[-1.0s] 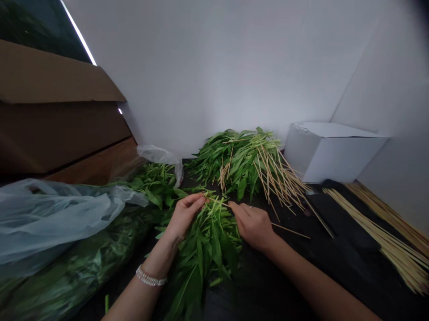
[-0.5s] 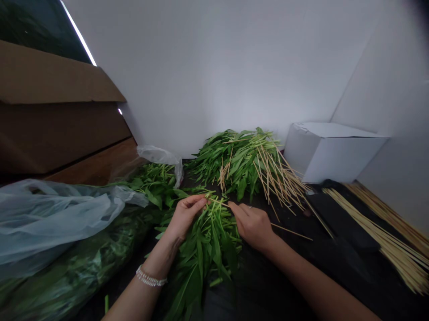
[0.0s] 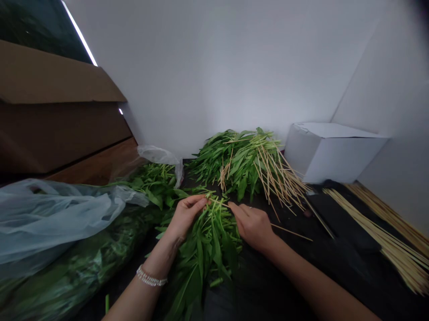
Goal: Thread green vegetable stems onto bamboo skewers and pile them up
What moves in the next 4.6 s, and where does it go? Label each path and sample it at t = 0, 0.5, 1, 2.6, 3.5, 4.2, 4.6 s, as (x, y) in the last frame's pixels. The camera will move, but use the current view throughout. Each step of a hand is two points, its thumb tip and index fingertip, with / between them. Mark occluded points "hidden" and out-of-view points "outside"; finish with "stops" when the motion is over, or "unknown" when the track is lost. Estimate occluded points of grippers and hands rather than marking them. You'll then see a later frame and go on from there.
left hand: (208, 199)/(208, 198) (208, 200)/(208, 198) (209, 201)/(208, 198) (221, 223)/(216, 224) unknown

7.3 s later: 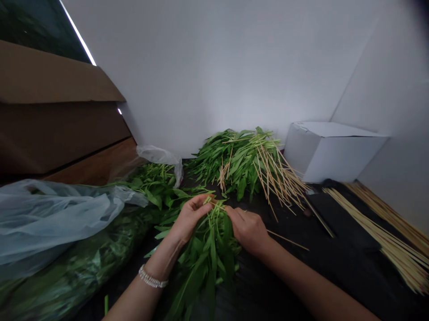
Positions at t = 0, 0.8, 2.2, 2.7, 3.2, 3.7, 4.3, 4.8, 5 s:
bamboo skewer loaded with greens: (223, 208) (223, 208) (235, 207) (225, 207) (225, 207) (225, 207) (223, 208) (237, 204) (237, 204)
left hand: (213, 205)/(213, 200) (211, 203)/(212, 203) (209, 216)/(212, 217) (202, 198)/(202, 194) (206, 201)/(206, 197) (208, 202)/(207, 198) (211, 204)/(210, 202) (211, 203)/(217, 202) (215, 213)/(221, 209)
right hand: (232, 217)/(225, 208) (234, 216)/(225, 208) (245, 212)/(240, 213) (236, 213)/(230, 207) (235, 214)/(228, 205) (235, 214)/(228, 206) (234, 215)/(227, 207) (246, 209)/(242, 212) (248, 209)/(243, 212)

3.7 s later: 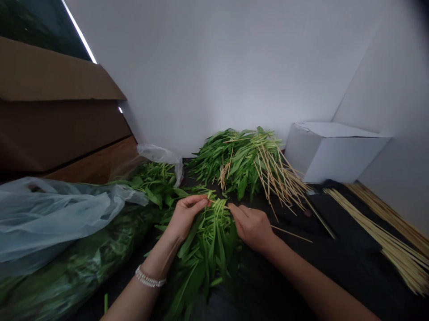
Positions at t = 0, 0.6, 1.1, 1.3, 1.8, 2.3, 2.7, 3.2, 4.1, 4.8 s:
bamboo skewer loaded with greens: (225, 207) (224, 207) (238, 204) (238, 204) (233, 206) (232, 207) (225, 204) (224, 205) (224, 208) (220, 207)
leafy green stem: hidden hidden hidden hidden (205, 223) (192, 223) (193, 223) (194, 226) (194, 230) hidden
left hand: (208, 201)/(207, 198) (212, 203)/(210, 202) (212, 203)/(217, 201) (216, 212)/(221, 208) (215, 215)/(219, 213) (206, 199)/(204, 197) (207, 198)/(206, 192) (210, 199)/(210, 195) (213, 204)/(213, 203) (216, 210)/(215, 203)
right hand: (236, 214)/(229, 205) (235, 215)/(228, 207) (247, 209)/(243, 211) (249, 209)/(244, 211) (244, 211)/(239, 214) (243, 212)/(239, 214) (236, 211)/(231, 207) (237, 212)/(230, 205) stops

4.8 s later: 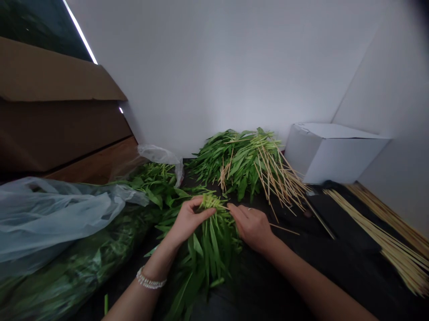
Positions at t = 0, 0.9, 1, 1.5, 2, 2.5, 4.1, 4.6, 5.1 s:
bamboo skewer loaded with greens: (220, 207) (264, 141) (275, 139) (270, 154) (266, 152) stops
small bunch of bamboo skewers: hidden hidden hidden hidden hidden hidden hidden outside (313, 225)
left hand: (216, 210)/(215, 204) (216, 208)/(218, 197) (218, 209)/(220, 199) (216, 207)/(220, 203) (191, 189)/(204, 190) (225, 264)/(231, 209) unknown
right hand: (235, 213)/(228, 205) (276, 180)/(272, 173) (278, 179)/(279, 167) (269, 182)/(277, 172) (269, 186)/(266, 175) (272, 183)/(267, 177) unknown

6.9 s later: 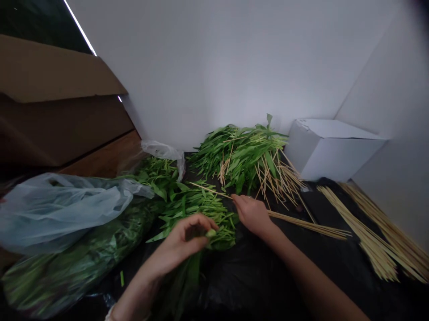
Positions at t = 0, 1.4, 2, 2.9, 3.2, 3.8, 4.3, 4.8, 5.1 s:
single bamboo skewer: (238, 200) (239, 205) (238, 207) (245, 218) (256, 203) (259, 200) (258, 201) (257, 205) (253, 204)
thick green stem with long leaf: (204, 245) (187, 209) (191, 210) (215, 219) (244, 205) (264, 197) (260, 204) (245, 211) (235, 211)
forked leafy green stem: hidden hidden hidden hidden hidden hidden (211, 231) (208, 195) (205, 196)
left hand: (208, 240)/(210, 234) (185, 188)/(185, 184) (189, 192)/(189, 188) (220, 204)/(220, 202) (208, 197)/(210, 196) (214, 229)/(217, 232) (216, 233)/(216, 236) (206, 188)/(205, 190) (202, 187)/(201, 185)
right hand: (235, 202)/(231, 195) (240, 207)/(230, 198) (237, 209)/(228, 201) (233, 213)/(225, 206) (249, 199)/(243, 191) (252, 196)/(246, 188) (249, 197)/(244, 189) (247, 198)/(243, 190) (243, 201)/(239, 192)

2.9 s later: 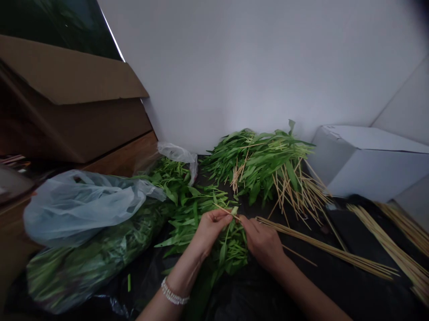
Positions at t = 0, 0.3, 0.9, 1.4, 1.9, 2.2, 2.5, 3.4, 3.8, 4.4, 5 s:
single bamboo skewer: (261, 235) (276, 219) (279, 216) (278, 218) (277, 222) (272, 221) (266, 225) stops
thick green stem with long leaf: (228, 232) (261, 220) (285, 214) (281, 221) (262, 227) (251, 226) (245, 231) stops
forked leafy green stem: hidden hidden hidden (222, 244) (223, 206) (219, 205) (218, 210) (223, 213) (217, 210) stops
left hand: (235, 216)/(235, 214) (222, 207)/(224, 206) (226, 243)/(229, 246) (228, 247)/(227, 250) (221, 199)/(220, 199) (217, 196)/(215, 193) (217, 202)/(217, 197) (224, 208)/(222, 197) (217, 205)/(216, 200) stops
right hand: (248, 227)/(239, 217) (268, 213)/(261, 203) (271, 210)/(264, 200) (267, 211)/(262, 201) (266, 212)/(260, 202) (261, 215)/(256, 204) (257, 222)/(246, 210) stops

